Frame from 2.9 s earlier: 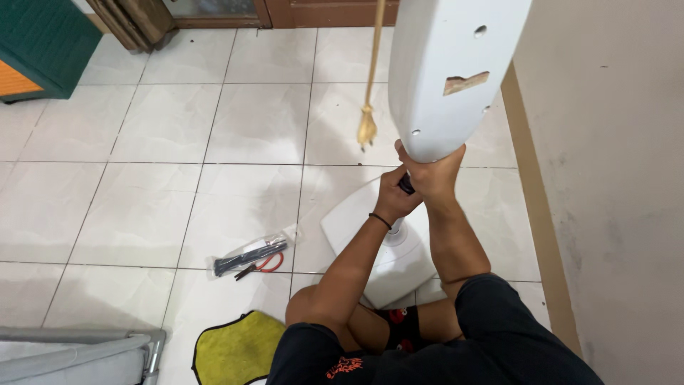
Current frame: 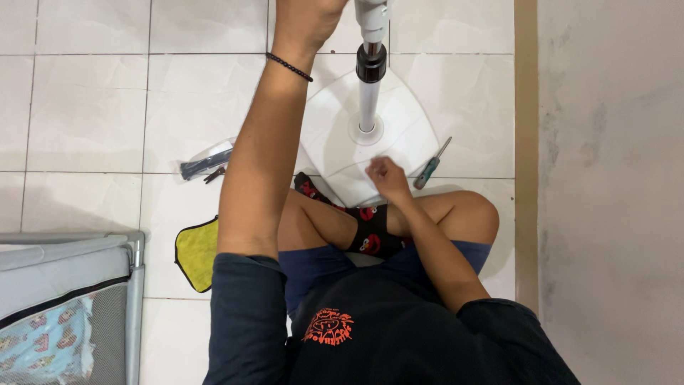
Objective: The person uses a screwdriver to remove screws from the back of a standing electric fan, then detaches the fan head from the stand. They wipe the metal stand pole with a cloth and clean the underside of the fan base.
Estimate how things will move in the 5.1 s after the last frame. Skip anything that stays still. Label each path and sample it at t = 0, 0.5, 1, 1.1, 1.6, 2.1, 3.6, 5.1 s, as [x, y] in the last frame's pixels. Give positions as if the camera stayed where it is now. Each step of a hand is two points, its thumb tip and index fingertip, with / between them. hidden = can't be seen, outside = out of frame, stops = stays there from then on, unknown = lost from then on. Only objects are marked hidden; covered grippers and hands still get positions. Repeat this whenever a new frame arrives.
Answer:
white fan head with grille and control column: hidden hidden outside outside outside outside [138, 87] [149, 147]
fan stand with white square base and metal pole: [367, 126] [367, 126] [368, 134] [367, 135] [363, 158] [366, 134] stops
right hand: [367, 170]/[374, 163] [367, 72]/[379, 36] [346, 34]/[353, 53] [345, 34]/[350, 49] [331, 63]/[346, 80] outside [240, 159]/[242, 118] [243, 134]/[224, 123]

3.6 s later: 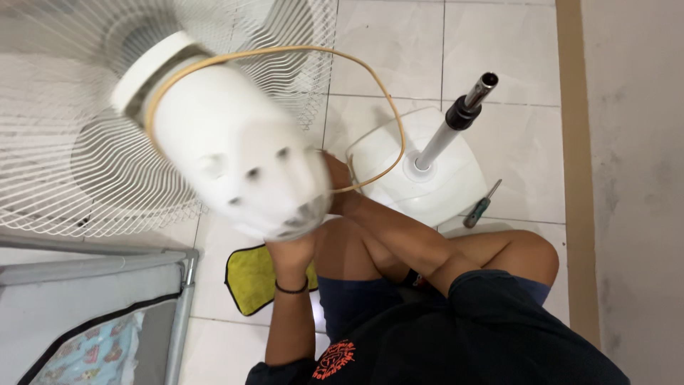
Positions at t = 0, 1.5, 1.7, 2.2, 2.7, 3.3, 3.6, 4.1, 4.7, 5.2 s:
white fan head with grille and control column: [203, 134] [202, 177] [196, 173] [201, 170] [209, 173] [213, 177] [219, 178] [226, 196] [218, 195] [218, 195]
small metal screw: hidden hidden hidden hidden hidden hidden hidden hidden [433, 224] [415, 176]
left hand: [319, 209]/[285, 186] [236, 175]/[233, 174] [238, 171]/[238, 171] [246, 168]/[259, 170] [253, 170]/[258, 174] [295, 193]/[288, 193] [274, 181]/[271, 182] [237, 217]/[249, 203] [274, 222]/[272, 218] [399, 187]/[399, 174]
right hand: [288, 198]/[293, 159] [289, 167]/[272, 157] [293, 171]/[276, 155] [341, 201]/[333, 169] [429, 247]/[437, 245] [412, 245]/[427, 244] [418, 243]/[423, 241] [440, 223]/[445, 222] [444, 214]/[450, 217] [427, 179]/[428, 175]

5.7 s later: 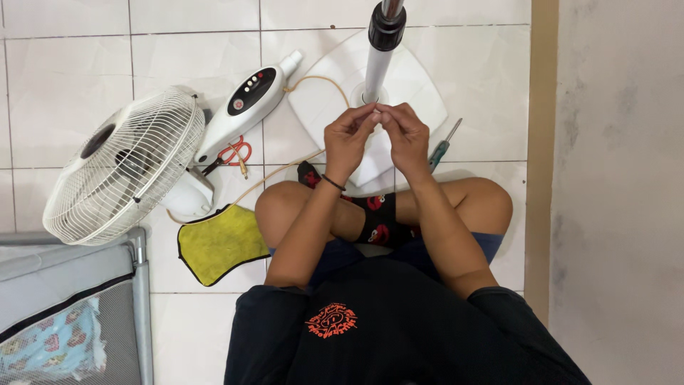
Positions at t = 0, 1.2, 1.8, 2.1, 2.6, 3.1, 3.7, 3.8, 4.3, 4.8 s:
white fan head with grille and control column: [155, 160] [155, 160] [155, 160] [155, 160] [155, 160] [155, 160] [155, 160] [155, 160] [159, 167] [122, 170]
fan stand with white square base and metal pole: [371, 96] [371, 96] [371, 96] [371, 96] [371, 96] [371, 96] [356, 104] [350, 105] [374, 86] [369, 83]
small metal screw: [376, 109] [381, 148] [434, 148] [470, 141] [520, 133] [501, 134] stops
left hand: [376, 115]/[376, 105] [307, 140]/[308, 133] [415, 164]/[430, 137] [406, 172]/[408, 143] [367, 128]/[354, 103] [371, 105]/[362, 75] [322, 141]/[321, 138] [311, 152]/[306, 143] [234, 147]/[221, 127] [233, 125]/[204, 110]
right hand: [383, 116]/[378, 105] [390, 156]/[389, 147] [428, 151]/[429, 149] [501, 128]/[503, 127] [516, 135]/[518, 135] [413, 141]/[417, 138] [364, 78]/[385, 60] [363, 80]/[381, 63] [397, 56]/[412, 38] [396, 60]/[399, 49]

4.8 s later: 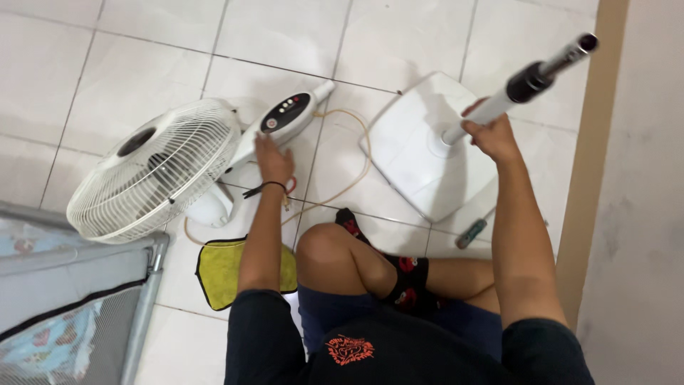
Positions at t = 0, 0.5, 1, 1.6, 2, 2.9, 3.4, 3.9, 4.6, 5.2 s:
white fan head with grille and control column: [182, 169] [205, 170] stops
fan stand with white square base and metal pole: [446, 140] [456, 144] [459, 146] [440, 165] [439, 160] [438, 166] [438, 165] [439, 165] [436, 167] [434, 168]
left hand: [290, 150]/[268, 131] [442, 142]/[441, 108] [510, 94]/[507, 54] [504, 135]/[505, 110] [517, 106]/[493, 99] [493, 138]/[487, 87] [492, 135]/[482, 74] [474, 131]/[490, 76] [488, 136]/[498, 82] [484, 138]/[483, 87]
right hand: [463, 125]/[469, 116] [475, 198]/[489, 190] [467, 215]/[481, 213] [432, 136]/[449, 110] [456, 119]/[449, 115] [454, 122]/[455, 115] [453, 119]/[456, 115] [447, 123]/[452, 122] [447, 122]/[454, 113] [440, 123]/[447, 114]

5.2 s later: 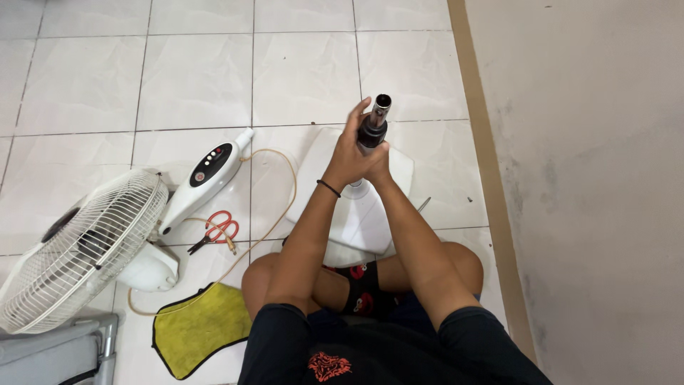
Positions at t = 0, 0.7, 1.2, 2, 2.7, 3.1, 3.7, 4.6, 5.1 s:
fan stand with white square base and metal pole: [356, 184] [359, 184] [362, 180] [363, 179] [364, 181] [362, 180] [362, 179] [370, 186] [371, 190]
left hand: [383, 148]/[369, 107] [392, 144]/[366, 118] [395, 146]/[388, 128] [398, 141]/[392, 125] [395, 141]/[392, 129] [396, 142]/[391, 126] [396, 142]/[391, 126] [388, 143]/[386, 133] [384, 146]/[375, 134]
right hand: [354, 145]/[358, 135] [355, 145]/[361, 129] [372, 146]/[397, 118] [381, 135]/[397, 104] [373, 140]/[398, 102] [383, 138]/[399, 104] [383, 139]/[399, 100] [365, 139]/[390, 115] [361, 152]/[386, 115]

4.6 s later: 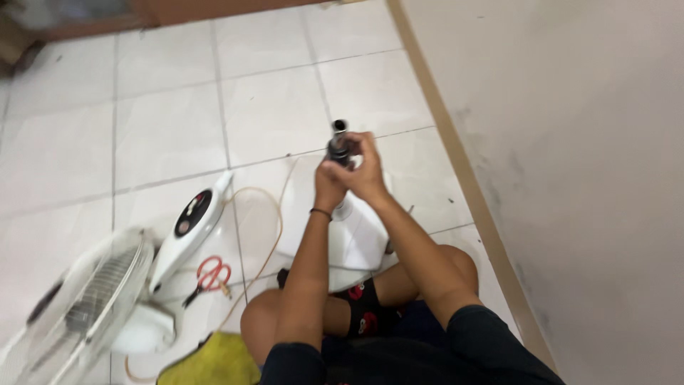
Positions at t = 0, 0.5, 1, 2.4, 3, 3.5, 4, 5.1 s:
right hand: [325, 165]/[344, 138] [323, 177]/[338, 140] [321, 169]/[337, 135] [324, 162]/[341, 122] [322, 166]/[340, 122] [337, 163]/[335, 121] [331, 163]/[338, 117] [327, 156]/[328, 135]

